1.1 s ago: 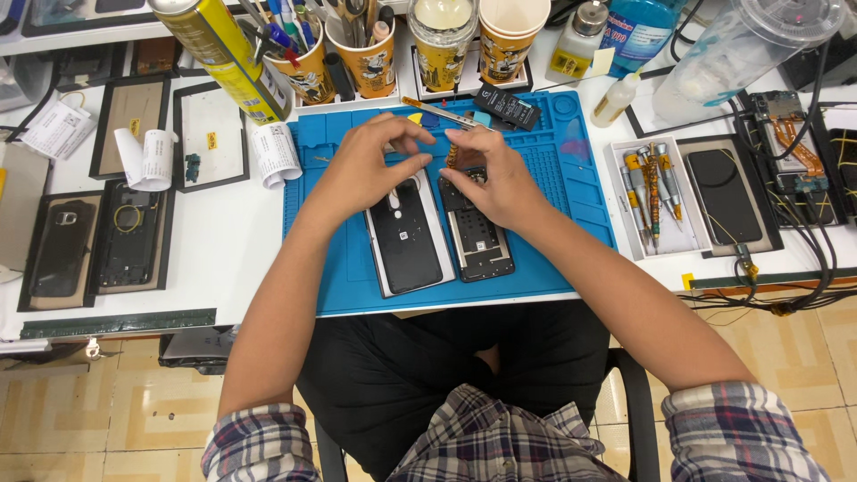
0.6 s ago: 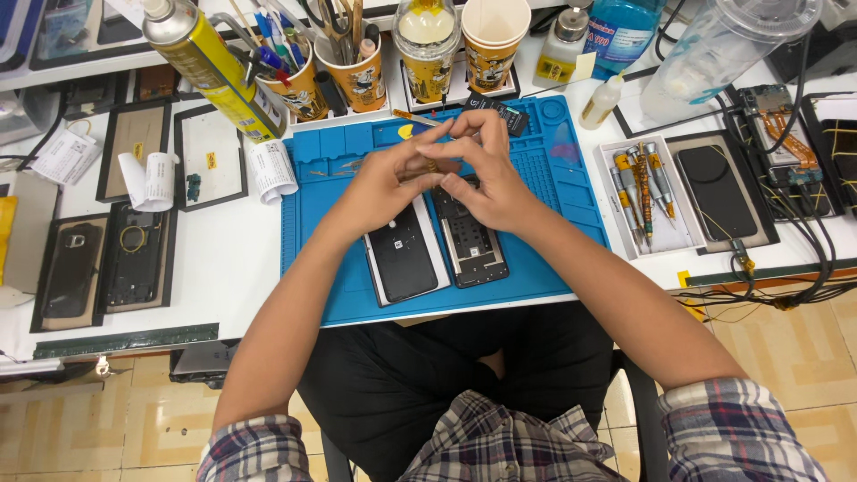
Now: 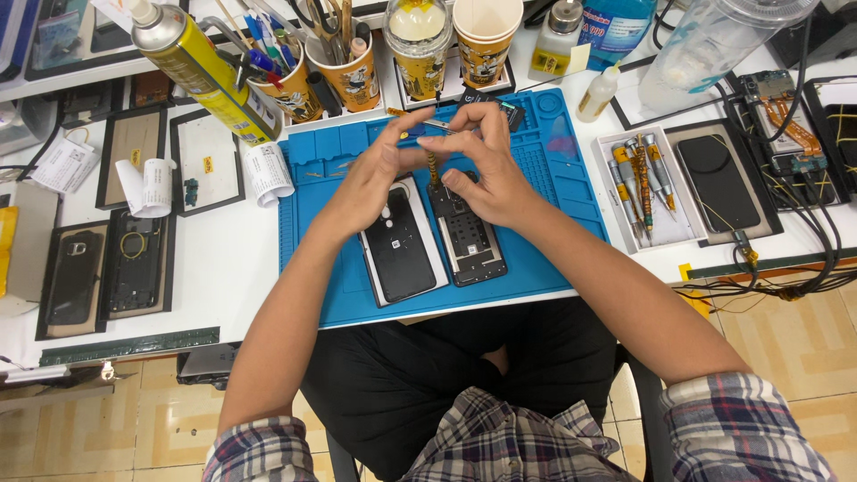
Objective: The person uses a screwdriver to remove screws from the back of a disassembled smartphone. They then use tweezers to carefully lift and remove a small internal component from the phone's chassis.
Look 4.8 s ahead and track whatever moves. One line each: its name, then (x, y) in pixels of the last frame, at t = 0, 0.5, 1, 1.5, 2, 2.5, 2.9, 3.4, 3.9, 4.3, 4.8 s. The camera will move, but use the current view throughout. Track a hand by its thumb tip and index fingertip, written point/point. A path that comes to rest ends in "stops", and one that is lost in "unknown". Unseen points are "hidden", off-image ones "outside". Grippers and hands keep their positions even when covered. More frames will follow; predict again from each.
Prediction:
orange patterned precision screwdriver: (433, 163) (431, 163) (431, 161) (444, 143) (459, 128) (451, 139) (440, 145) (442, 152) (439, 156) (440, 148) (449, 139)
left hand: (393, 155)/(436, 124) (373, 129)/(418, 127) (396, 136)/(427, 125) (414, 181)/(417, 165) (424, 228)/(423, 225) (424, 196)/(421, 193) (422, 169)/(428, 130) (360, 119)/(417, 131) (396, 140)/(430, 105) (380, 127)/(421, 123) (432, 193)/(429, 187)
right hand: (443, 178)/(421, 146) (441, 182)/(421, 152) (433, 182)/(421, 149) (445, 167)/(449, 115) (451, 151)/(468, 94) (452, 158)/(459, 110) (443, 160)/(436, 123) (448, 158)/(428, 133) (447, 167)/(426, 145) (435, 167)/(425, 129) (449, 157)/(467, 101)

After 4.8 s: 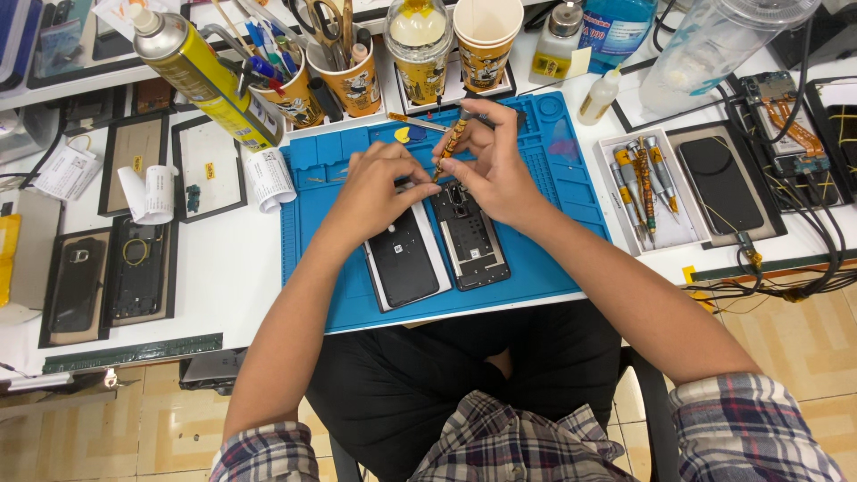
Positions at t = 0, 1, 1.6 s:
orange patterned precision screwdriver: (450, 145) (430, 160) (429, 163)
left hand: (433, 199)/(430, 192) (412, 168)/(417, 152) (355, 127)/(407, 142)
right hand: (449, 162)/(467, 107) (429, 179)/(422, 145) (436, 171)/(418, 149)

